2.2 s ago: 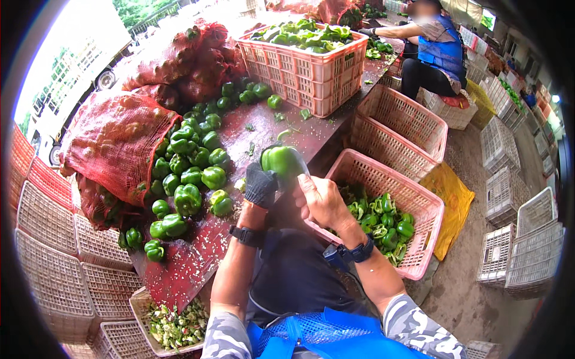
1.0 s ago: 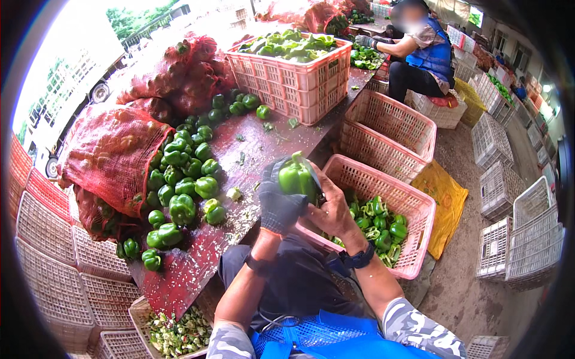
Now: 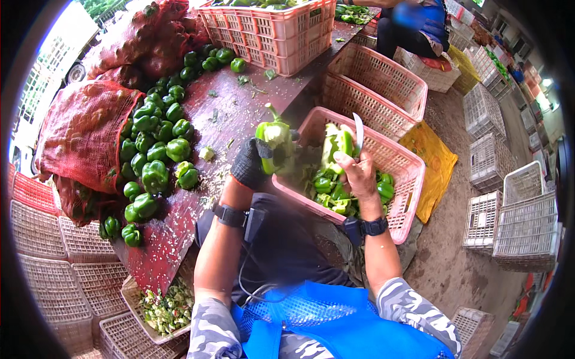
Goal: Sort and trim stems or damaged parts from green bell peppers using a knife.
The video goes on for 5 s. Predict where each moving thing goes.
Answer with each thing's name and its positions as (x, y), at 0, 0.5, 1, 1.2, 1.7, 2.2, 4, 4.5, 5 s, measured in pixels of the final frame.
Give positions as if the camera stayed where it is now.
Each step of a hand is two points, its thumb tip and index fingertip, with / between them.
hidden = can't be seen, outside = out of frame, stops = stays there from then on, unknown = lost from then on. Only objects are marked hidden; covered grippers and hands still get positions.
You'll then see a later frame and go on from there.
curved-blade knife: (358, 133) (305, 145) (313, 131) (320, 128) (364, 116) (288, 129) (280, 140) (272, 144) (300, 143)
large green bell pepper: (275, 145) (296, 159) (297, 153) (297, 147) (321, 161) hidden hidden hidden hidden
green bell pepper: (179, 150) (179, 150) (179, 150) (179, 150) (179, 150) (179, 150) (238, 142) (247, 144) (250, 142)
left hand: (279, 146)/(288, 134) (292, 169)/(298, 161) (299, 159)/(304, 148) (304, 155)/(301, 154) (326, 137)/(325, 122) (238, 144)/(230, 144) (262, 154)/(250, 137) (264, 154)/(257, 136) (252, 146)/(251, 128)
right hand: (337, 155)/(339, 132) (306, 165)/(305, 137) (308, 154)/(303, 139) (307, 149)/(304, 136) (338, 138)/(342, 119) (278, 157)/(273, 138) (257, 168)/(265, 129) (269, 155)/(280, 171) (296, 158)/(291, 154)

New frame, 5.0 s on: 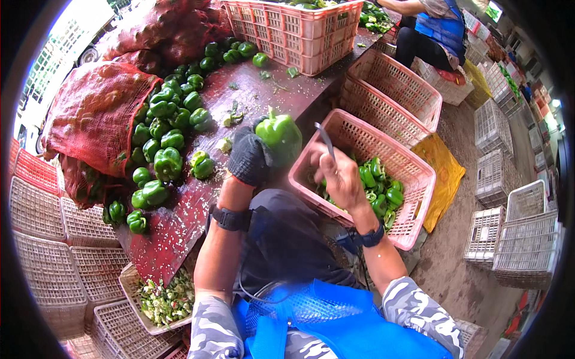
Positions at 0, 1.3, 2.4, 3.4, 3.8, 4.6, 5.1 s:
curved-blade knife: (326, 142) (343, 135) (360, 144) (345, 142) (337, 142) (377, 131) (351, 137)
green bell pepper: (279, 136) (312, 144) (321, 152) (321, 159) (320, 151) (323, 154) hidden
left hand: (277, 140)/(278, 122) (306, 155)/(307, 131) (308, 161)/(314, 150) (313, 167)/(317, 162) (313, 162)/(315, 154) (324, 162)/(320, 155) (344, 144)/(340, 142)
right hand: (322, 156)/(314, 152) (324, 156)/(324, 129) (336, 172)/(331, 152) (327, 170)/(325, 143) (331, 160)/(328, 142) (351, 136)/(359, 128) (335, 160)/(334, 138)

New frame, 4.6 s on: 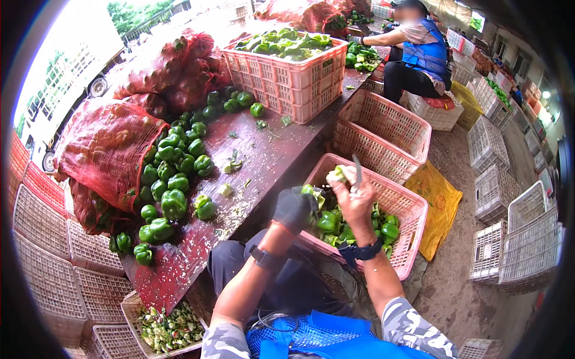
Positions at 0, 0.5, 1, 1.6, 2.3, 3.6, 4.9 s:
curved-blade knife: (358, 172) (334, 180) (297, 177) (280, 189) hidden (329, 171) (303, 197)
lumpy green bell pepper: (205, 208) (205, 208) (205, 208) (205, 208) hidden (297, 187) (286, 184)
left hand: (314, 204)/(311, 198) (329, 186)/(327, 185) (285, 187)/(283, 186) (258, 178)/(251, 179) (217, 210)/(212, 203) (265, 171)/(267, 160) (286, 187)/(278, 168)
right hand: (334, 179)/(341, 170) (321, 202)/(318, 182) (286, 195)/(283, 187) (271, 208)/(271, 206) (254, 182)/(256, 179) (305, 196)/(303, 174) (301, 208)/(304, 214)

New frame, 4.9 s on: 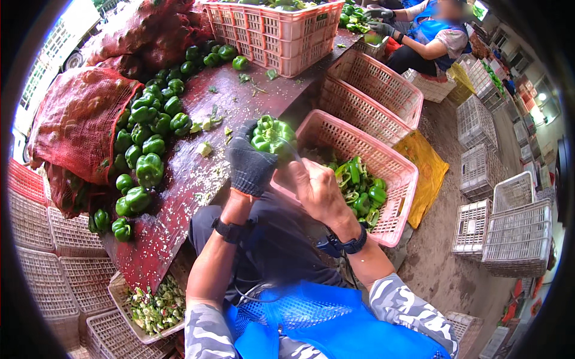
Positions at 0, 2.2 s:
curved-blade knife: (295, 154) (373, 144)
left hand: (274, 143)/(265, 122) (292, 143)/(293, 133)
right hand: (294, 167)/(295, 173) (345, 147)/(341, 139)

